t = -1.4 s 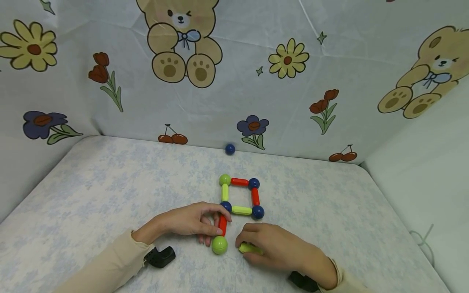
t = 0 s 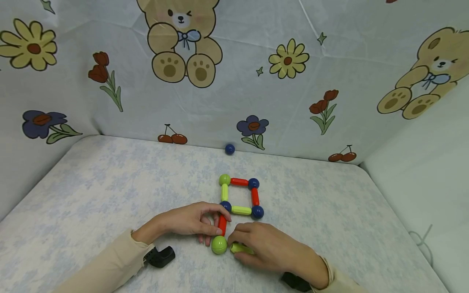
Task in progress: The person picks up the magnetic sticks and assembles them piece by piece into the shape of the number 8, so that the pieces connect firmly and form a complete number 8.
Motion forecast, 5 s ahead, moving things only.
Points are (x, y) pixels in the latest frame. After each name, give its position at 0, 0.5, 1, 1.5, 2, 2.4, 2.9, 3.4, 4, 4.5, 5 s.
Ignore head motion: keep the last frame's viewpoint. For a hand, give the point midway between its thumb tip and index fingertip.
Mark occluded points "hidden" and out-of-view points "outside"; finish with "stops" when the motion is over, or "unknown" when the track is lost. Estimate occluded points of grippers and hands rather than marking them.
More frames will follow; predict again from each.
left hand: (229, 228) (229, 228) (229, 229) (229, 229) (229, 229) (229, 229) (229, 228) (229, 245) (228, 253) stops
right hand: (234, 254) (233, 250) (231, 249) (229, 249) (229, 247) (232, 251) (238, 253) (242, 251) (249, 240) (255, 198) (241, 160)

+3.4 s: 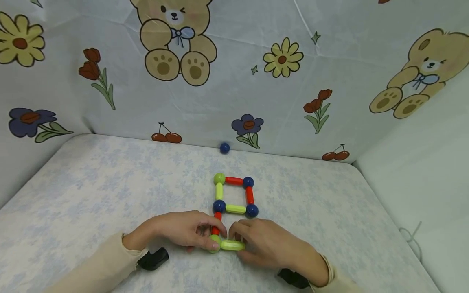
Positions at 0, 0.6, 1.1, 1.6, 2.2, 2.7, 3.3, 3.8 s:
blue magnetic ball: (224, 148) (224, 148) (224, 148) (224, 148) (224, 148) (223, 150) (230, 157) (242, 166)
right hand: (237, 250) (244, 239) (249, 197) (236, 159) (225, 149) (224, 152) (229, 161) (240, 170)

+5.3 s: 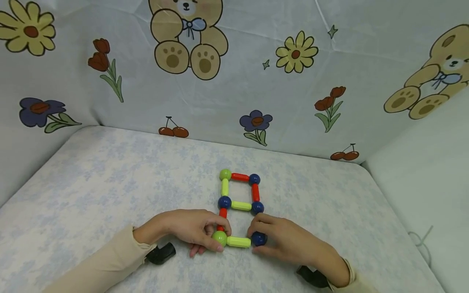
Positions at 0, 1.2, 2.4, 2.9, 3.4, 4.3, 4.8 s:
red magnetic stick: (293, 248) (293, 248) (293, 248) (293, 248) (293, 248) (286, 240) (269, 222)
right hand: (253, 248) (253, 249) (275, 228) (277, 230) (276, 232) (279, 245) (266, 220)

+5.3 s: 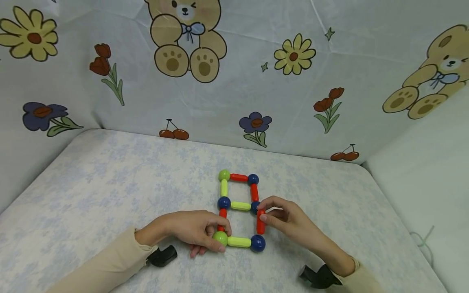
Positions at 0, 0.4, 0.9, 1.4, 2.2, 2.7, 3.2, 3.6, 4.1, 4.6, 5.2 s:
left hand: (230, 247) (230, 247) (230, 248) (229, 247) (229, 247) (229, 246) (229, 235) (226, 204) (225, 207) stops

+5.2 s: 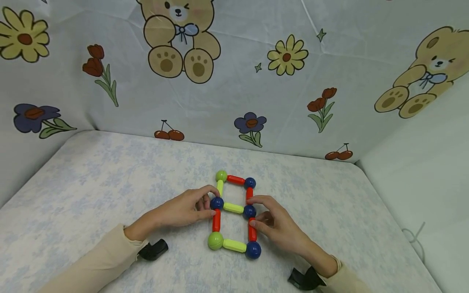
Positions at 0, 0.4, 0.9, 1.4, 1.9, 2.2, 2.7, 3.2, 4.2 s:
lime green magnetic stick: (234, 246) (235, 246) (235, 246) (235, 245) (241, 247) (242, 254) (243, 253) (241, 251) (238, 249)
blue magnetic ball: (253, 250) (254, 251) (254, 251) (254, 249) (260, 248) (261, 256) (262, 255) (260, 253) (256, 251)
left hand: (220, 208) (220, 208) (220, 208) (220, 207) (221, 209) (223, 212) (223, 214) (222, 211) (229, 228)
right hand: (251, 213) (251, 218) (251, 219) (251, 217) (252, 215) (253, 217) (253, 217) (251, 226) (248, 236)

